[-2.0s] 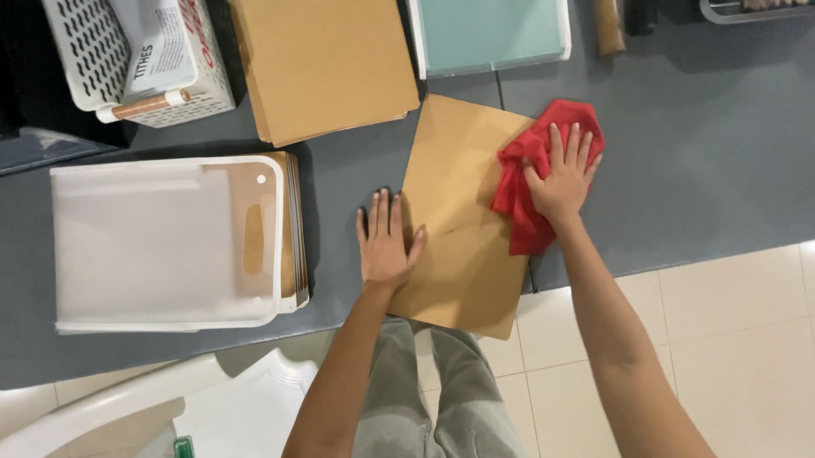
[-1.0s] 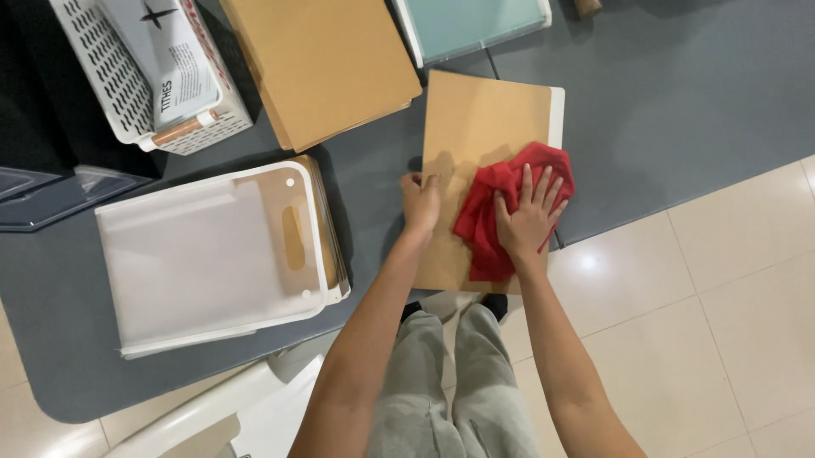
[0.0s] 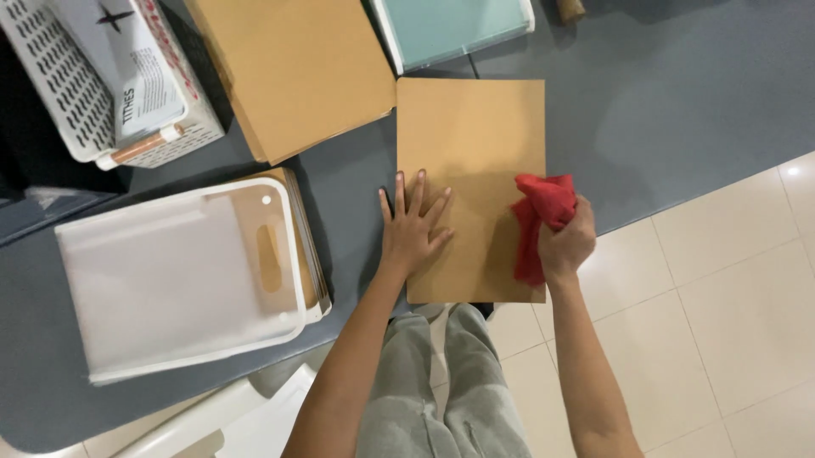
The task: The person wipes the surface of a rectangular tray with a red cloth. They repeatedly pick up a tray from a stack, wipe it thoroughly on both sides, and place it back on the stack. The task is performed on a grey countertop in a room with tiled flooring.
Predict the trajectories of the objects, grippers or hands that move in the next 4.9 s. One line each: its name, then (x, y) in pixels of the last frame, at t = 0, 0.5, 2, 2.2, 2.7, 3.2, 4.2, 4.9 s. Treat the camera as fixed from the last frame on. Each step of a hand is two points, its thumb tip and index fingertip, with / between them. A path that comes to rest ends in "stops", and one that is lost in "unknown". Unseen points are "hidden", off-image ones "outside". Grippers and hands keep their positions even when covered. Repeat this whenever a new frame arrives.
red cloth: (541, 219) (485, 147) (545, 195) (544, 199) (552, 202) (642, 200) (360, 107) (350, 177)
tan folder with white tab: (474, 191) (481, 205) (481, 205) (479, 207) (489, 205) (557, 171) (282, 61) (251, 50)
left hand: (452, 234)/(444, 192) (455, 247)/(427, 187) (432, 208)/(413, 183) (452, 205)/(408, 183) (446, 200)/(430, 190) (504, 151)/(529, 138) (296, 148)/(250, 141) (294, 176)/(252, 149)
right hand: (546, 212)/(564, 198) (453, 191)/(476, 140) (506, 229)/(536, 188) (505, 228)/(536, 187) (508, 220)/(537, 182) (558, 191)/(571, 141) (371, 116)/(397, 92) (354, 221)/(370, 160)

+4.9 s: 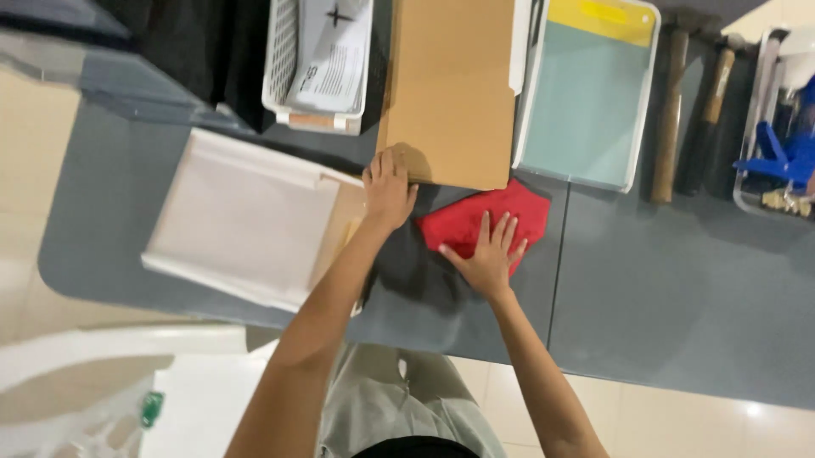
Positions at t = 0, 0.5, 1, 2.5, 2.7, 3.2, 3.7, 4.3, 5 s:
red cloth: (486, 221) (518, 281) (518, 281) (518, 281) (565, 281) (621, 307) (610, 331) (606, 337) (653, 287)
tan folder with white tab: (453, 87) (481, 120) stops
tan folder with white tab: hidden hidden (386, 236) (463, 227) (427, 245) (458, 260) (555, 263) (547, 280) (548, 286)
translucent white plastic file holder: (257, 223) (292, 231) (287, 224) (251, 202) stops
left hand: (415, 189)/(400, 152) (386, 267)/(354, 245) (365, 284)/(344, 263) (372, 252)/(370, 233) (329, 280)/(328, 264) (380, 291)/(376, 277) (493, 292)/(472, 258) (480, 294)/(474, 290) (503, 312)/(500, 270)
right hand: (443, 252)/(486, 213) (388, 272)/(399, 267) (381, 271)/(385, 268) (586, 285)/(574, 272) (508, 270)/(541, 248) (606, 286)/(612, 278) (546, 313)/(570, 284) (509, 302)/(539, 268) (575, 251)/(625, 230)

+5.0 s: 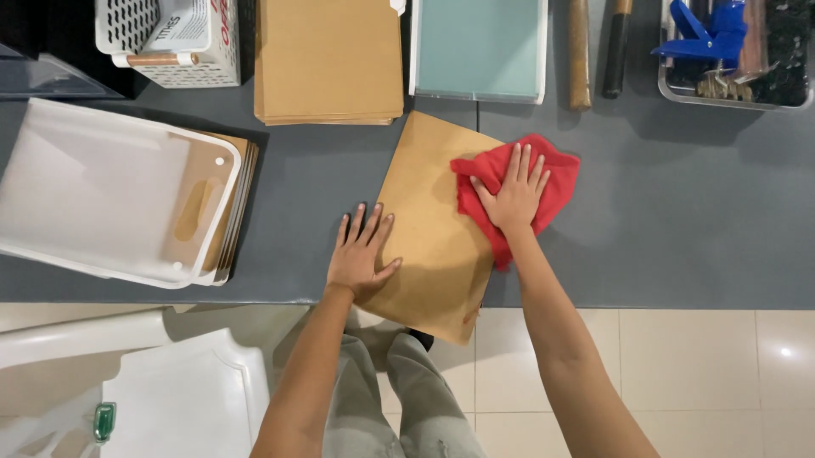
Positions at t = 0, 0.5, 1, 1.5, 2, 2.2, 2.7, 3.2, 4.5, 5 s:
red cloth: (514, 191) (528, 178) (544, 168) (547, 170) (545, 161) (536, 166) (443, 124) (430, 120) (427, 278) (411, 290)
tan folder with white tab: (441, 226) (441, 226) (441, 226) (441, 226) (441, 226) (441, 226) (441, 226) (441, 226) (439, 214) (457, 200)
left hand: (399, 259)/(388, 213) (400, 256)/(389, 210) (401, 256)/(390, 210) (402, 253)/(391, 208) (400, 253)/(391, 208) (398, 252)/(389, 209) (394, 252)/(378, 208) (393, 252)/(367, 212) (400, 228)/(379, 209) (426, 235)/(459, 228)
right hand: (472, 178)/(521, 144) (487, 186)/(530, 154) (498, 178)/(536, 152) (495, 191)/(531, 164) (497, 180)/(533, 155) (486, 191)/(526, 163) (413, 171)/(431, 127) (406, 169)/(425, 128) (448, 253)/(488, 242) (491, 260)/(514, 237)

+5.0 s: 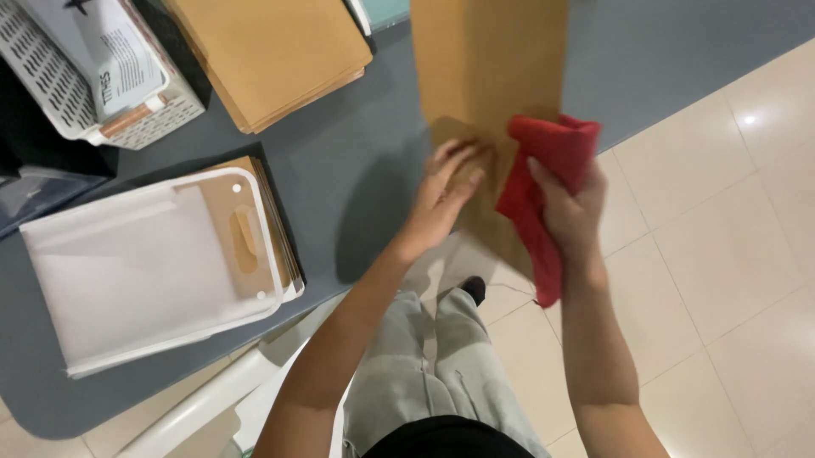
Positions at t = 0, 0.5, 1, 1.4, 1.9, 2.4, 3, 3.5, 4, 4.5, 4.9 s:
red cloth: (548, 188) (520, 205) (465, 195) (460, 100) (399, 106) (441, 167) (445, 198) (481, 148) (510, 173) (514, 175) (518, 181)
tan folder with white tab: (490, 114) (439, 163) (436, 146) (436, 146) (436, 146) (436, 146) (436, 146) (436, 146) (436, 146) (449, 153) (450, 173)
left hand: (465, 166)/(488, 147) (436, 212)/(424, 168) (420, 202)/(409, 171) (428, 198)/(389, 155) (420, 197)/(376, 155) (421, 192)/(377, 152) (416, 190)/(363, 152) (375, 176)/(357, 164) (393, 181)/(368, 168) (411, 176)/(366, 180) (415, 212)/(396, 200)
right hand: (535, 162)/(547, 131) (530, 174)/(534, 171) (428, 208)/(444, 156) (424, 94)/(453, 52) (370, 119)/(375, 76) (421, 191)/(407, 143) (414, 216)/(408, 171) (446, 146)/(469, 107) (471, 181)/(487, 139) (477, 176)/(497, 136) (485, 185)/(493, 149)

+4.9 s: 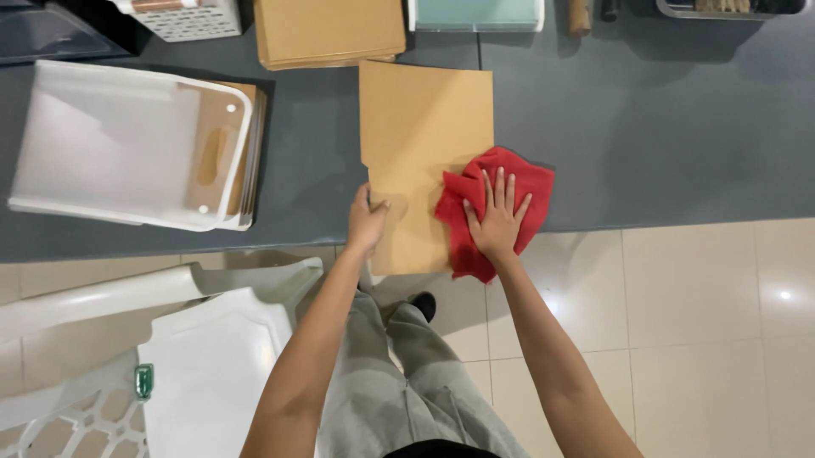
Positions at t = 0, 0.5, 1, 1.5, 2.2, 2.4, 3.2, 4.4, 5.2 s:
red cloth: (494, 209) (416, 187) (513, 141) (423, 98) (428, 119) (436, 130) (384, 143) stops
tan folder with white tab: (428, 169) (421, 127) (386, 65) outside outside outside (294, 20) stops
tan folder with white tab: hidden hidden hidden hidden hidden hidden hidden (255, 157) (273, 153)
translucent white plastic file holder: (134, 146) (134, 146) (134, 146) (134, 146) (134, 146) (134, 146) (119, 159) (151, 151) (162, 149)
left hand: (386, 200)/(375, 183) (364, 162)/(402, 154) (338, 126)/(306, 124) (261, 7)/outside (306, 44)/outside (309, 54)/(242, 3) (242, 203)/(176, 178) (201, 192)/(193, 183) (235, 197)/(216, 167)
right hand: (463, 203)/(485, 172) (391, 186)/(390, 162) (479, 93)/(484, 83) (377, 41)/(391, 34) (404, 54)/(415, 51) (413, 95)/(438, 43) (272, 190)/(275, 171) (256, 192)/(272, 194) (308, 196)/(310, 191)

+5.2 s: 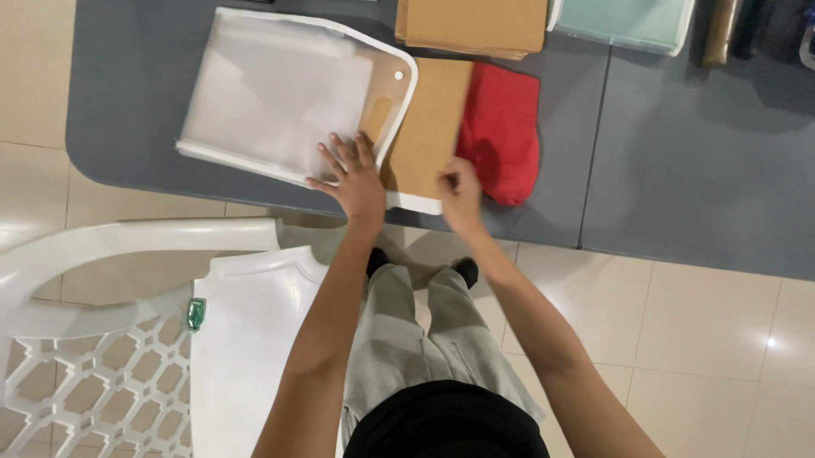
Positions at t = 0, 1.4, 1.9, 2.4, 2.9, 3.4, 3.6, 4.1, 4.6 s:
red cloth: (499, 132) hidden (650, 171) (571, 185) (521, 162) (546, 104) (518, 151) (615, 145) (575, 179)
tan folder with white tab: (414, 130) (481, 122) (534, 148) (553, 157) stops
translucent white plastic file holder: (295, 104) (255, 88) stops
left hand: (363, 164)/(355, 133) (392, 154)/(391, 144) (464, 166)/(451, 149) (497, 174)/(494, 144) (500, 165)/(485, 135) (514, 168)/(489, 127) (511, 163)/(481, 124) (514, 170)/(491, 136) (496, 162)/(483, 135)
right hand: (439, 177)/(444, 173) (524, 129)/(526, 123) (669, 172)/(674, 166) (529, 181)/(569, 141) (503, 180)/(516, 133) (522, 97)/(548, 62) (502, 174)/(503, 132) (591, 123)/(635, 104) (544, 178)/(578, 149)

